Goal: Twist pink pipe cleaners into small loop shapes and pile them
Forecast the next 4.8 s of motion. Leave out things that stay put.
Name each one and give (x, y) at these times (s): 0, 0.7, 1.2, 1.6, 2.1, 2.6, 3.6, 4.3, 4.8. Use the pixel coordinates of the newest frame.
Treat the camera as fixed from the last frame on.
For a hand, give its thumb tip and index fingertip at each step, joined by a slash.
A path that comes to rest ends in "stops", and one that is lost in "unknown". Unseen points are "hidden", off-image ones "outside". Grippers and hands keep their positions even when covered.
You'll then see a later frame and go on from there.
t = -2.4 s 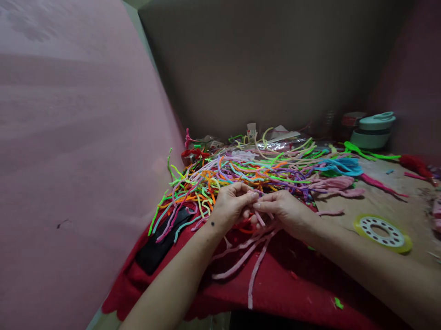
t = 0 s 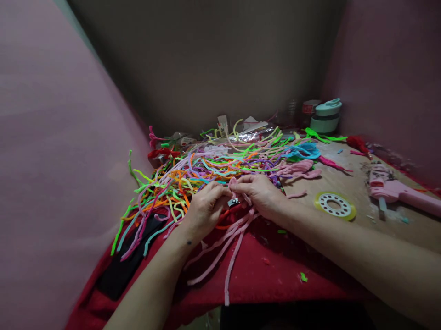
left hand: (229, 197)/(233, 199) (227, 198)/(229, 197) (229, 202)/(232, 203) (228, 202)/(230, 202) (234, 201)/(219, 174) (235, 204)/(232, 191) (231, 196)/(232, 202) (233, 192)/(232, 197) (230, 190)/(227, 194)
right hand: (228, 187)/(236, 194) (227, 186)/(233, 191) (227, 185)/(233, 196) (226, 188)/(235, 198) (225, 190)/(229, 198) (225, 192)/(226, 194) (233, 176)/(236, 186) (230, 183)/(232, 186) (230, 190)/(230, 192)

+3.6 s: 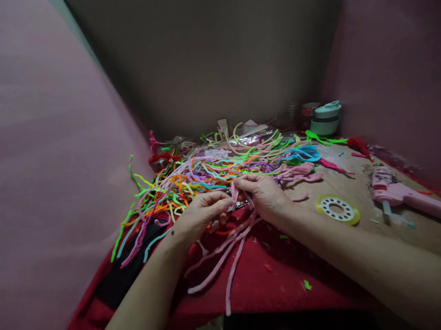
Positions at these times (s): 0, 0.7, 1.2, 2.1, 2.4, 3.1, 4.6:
pink pipe cleaner: (235, 192) (233, 193) (229, 186) (222, 188) (223, 189) (229, 189) (224, 186)
left hand: (231, 201)/(232, 206) (233, 197)/(232, 201) (230, 194)/(228, 198) (231, 197)/(226, 199) (232, 197)/(226, 199) (231, 200)/(229, 197) (230, 194)/(227, 194)
right hand: (234, 180)/(236, 190) (230, 188)/(232, 191) (230, 194)/(230, 196) (226, 193)/(230, 198) (227, 192)/(232, 199) (230, 198)/(233, 204) (228, 191)/(232, 199)

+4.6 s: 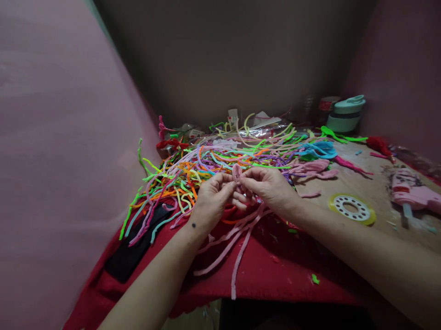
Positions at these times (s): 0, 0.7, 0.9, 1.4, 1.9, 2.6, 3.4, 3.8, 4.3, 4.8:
pink pipe cleaner: (236, 175) (238, 176) (237, 175) (240, 175) (240, 178) (233, 185) (235, 189) (237, 181) (239, 178) (240, 178)
left hand: (241, 183)/(237, 183) (240, 184)/(237, 184) (240, 183)/(237, 182) (241, 184)/(236, 182) (240, 184)/(234, 183) (235, 184)/(234, 187) (236, 185)/(234, 190) (241, 188)/(236, 192) (238, 190)/(236, 196) (238, 190)/(236, 196)
right hand: (240, 180)/(244, 189) (237, 183)/(243, 189) (235, 186)/(235, 190) (240, 183)/(238, 190) (238, 187)/(239, 189) (236, 198)/(237, 204) (235, 198)/(239, 205) (235, 192)/(244, 196) (237, 185)/(242, 192) (238, 183)/(243, 193)

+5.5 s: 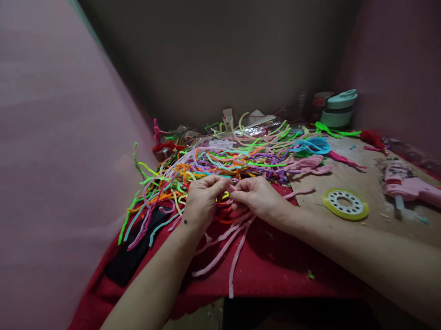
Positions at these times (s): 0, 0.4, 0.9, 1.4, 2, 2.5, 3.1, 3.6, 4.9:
left hand: (231, 180)/(231, 188) (234, 188)/(234, 194) (234, 187)/(230, 194) (233, 187)/(231, 194) (236, 188)/(234, 192) (237, 188)/(235, 195) (233, 182)/(231, 192) (230, 187)/(231, 192) (233, 186)/(230, 191)
right hand: (229, 194)/(234, 201) (234, 198)/(238, 201) (231, 198)/(238, 199) (231, 200)/(234, 200) (227, 200)/(237, 198) (229, 206)/(230, 202) (229, 198)/(241, 201) stops

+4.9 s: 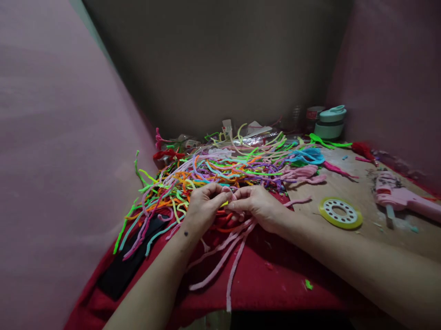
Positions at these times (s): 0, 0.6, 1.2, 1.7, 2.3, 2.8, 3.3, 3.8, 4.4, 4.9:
pink pipe cleaner: (229, 194) (229, 191) (234, 186) (229, 191) (230, 196) (230, 197) (230, 199) (232, 198) stops
left hand: (232, 194)/(229, 199) (232, 190)/(230, 199) (233, 192)/(230, 200) (231, 196)/(229, 199) (231, 205)/(232, 200) (233, 204)/(230, 199) (231, 207)/(230, 196) (232, 197)/(231, 195) (231, 192)/(231, 197) (233, 189)/(231, 198)
right hand: (229, 208)/(235, 208) (231, 199)/(239, 206) (229, 190)/(242, 202) (229, 197)/(237, 205) (229, 202)/(234, 207) (228, 200)/(234, 207) (231, 208)/(237, 213) (229, 201)/(235, 205) (233, 208)/(241, 213) (235, 203)/(241, 209)

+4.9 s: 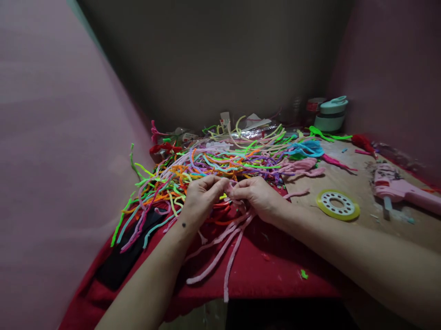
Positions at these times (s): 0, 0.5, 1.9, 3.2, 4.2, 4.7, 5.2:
pink pipe cleaner: (229, 189) (234, 179) (228, 186) (230, 186) (228, 188) (230, 190) (232, 181)
left hand: (229, 182)/(227, 191) (235, 185)/(229, 194) (228, 187)/(222, 192) (229, 196)/(229, 196) (233, 189)/(233, 194) (230, 186)/(232, 191) (235, 190)/(229, 196)
right hand: (231, 196)/(238, 202) (230, 183)/(240, 190) (234, 187)/(234, 193) (227, 197)/(233, 201) (226, 194)/(234, 204) (228, 203)/(235, 209) (230, 188)/(238, 197)

